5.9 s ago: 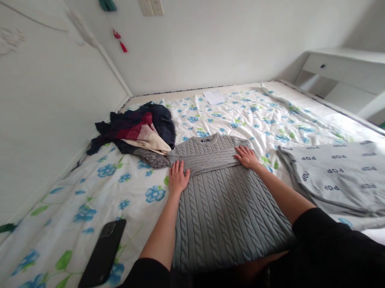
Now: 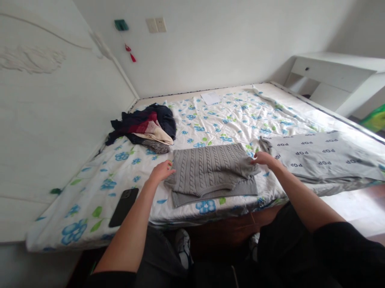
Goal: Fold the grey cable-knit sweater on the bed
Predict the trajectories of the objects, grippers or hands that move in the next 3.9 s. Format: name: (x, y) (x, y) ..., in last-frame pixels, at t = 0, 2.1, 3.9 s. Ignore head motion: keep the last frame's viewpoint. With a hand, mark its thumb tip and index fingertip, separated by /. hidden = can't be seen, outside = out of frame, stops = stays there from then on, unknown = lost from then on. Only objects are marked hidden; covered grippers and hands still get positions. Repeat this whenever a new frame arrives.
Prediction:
left hand: (176, 172)/(174, 169) (182, 163)/(175, 160) (191, 195)/(190, 193)
right hand: (251, 162)/(253, 160) (242, 153)/(247, 154) (257, 178)/(255, 176)

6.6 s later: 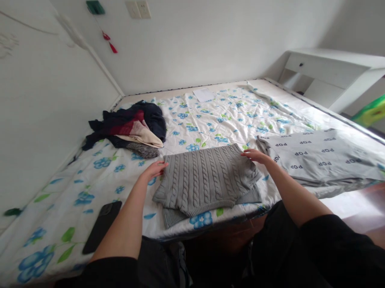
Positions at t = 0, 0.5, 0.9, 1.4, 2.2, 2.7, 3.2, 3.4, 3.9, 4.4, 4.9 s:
left hand: (173, 163)/(166, 164) (174, 159)/(171, 163) (170, 154)/(170, 157) (183, 159)/(183, 154) (183, 160)/(184, 153) (183, 160)/(184, 152) (184, 159)/(184, 152) (185, 160)/(184, 153) (181, 199)/(180, 197) (172, 214)/(179, 209) (168, 218)/(173, 216)
right hand: (238, 154)/(241, 152) (229, 147)/(234, 151) (236, 139)/(234, 145) (236, 144)/(239, 140) (211, 157)/(209, 151) (232, 148)/(234, 141) (236, 146)/(241, 144) (235, 147)/(240, 143) (234, 171)/(232, 170) (247, 193)/(241, 188) (244, 196)/(243, 193)

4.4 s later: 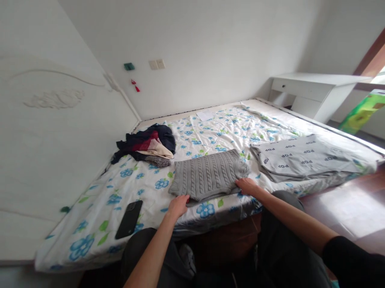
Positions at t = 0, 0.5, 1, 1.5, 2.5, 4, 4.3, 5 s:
left hand: (183, 206)/(188, 203) (180, 209)/(184, 207) (189, 197)/(192, 197) (186, 201)/(189, 196) (182, 185)/(183, 183) (184, 181)/(181, 180) unknown
right hand: (244, 189)/(239, 186) (241, 190)/(241, 189) (239, 181)/(234, 183) (242, 185)/(235, 182) (240, 175)/(236, 176) (230, 175)/(226, 173) (229, 174)/(226, 173) (226, 174)/(226, 173)

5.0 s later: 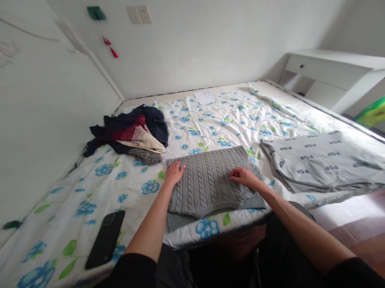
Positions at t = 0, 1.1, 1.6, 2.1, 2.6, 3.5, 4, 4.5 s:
right hand: (232, 178)/(232, 177) (194, 169)/(192, 161) (236, 156)/(234, 151) (242, 149)/(243, 151) (239, 155)/(245, 157) (247, 162)/(249, 159) (235, 147)/(238, 141) (191, 166)/(190, 159)

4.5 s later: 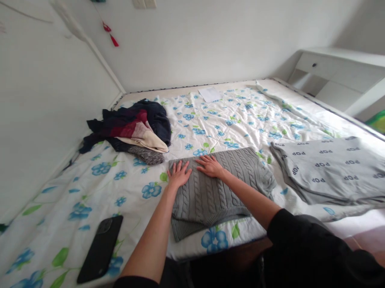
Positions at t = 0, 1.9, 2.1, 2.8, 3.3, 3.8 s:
left hand: (190, 169)/(188, 162) (183, 172)/(177, 175) (186, 190)/(181, 193) (177, 216)/(167, 215) (187, 238)/(187, 228) (179, 238)/(186, 233)
right hand: (196, 168)/(195, 161) (257, 164)/(258, 168) (263, 172)/(265, 176) (271, 195)/(277, 194) (274, 215)/(269, 207) (285, 206)/(275, 204)

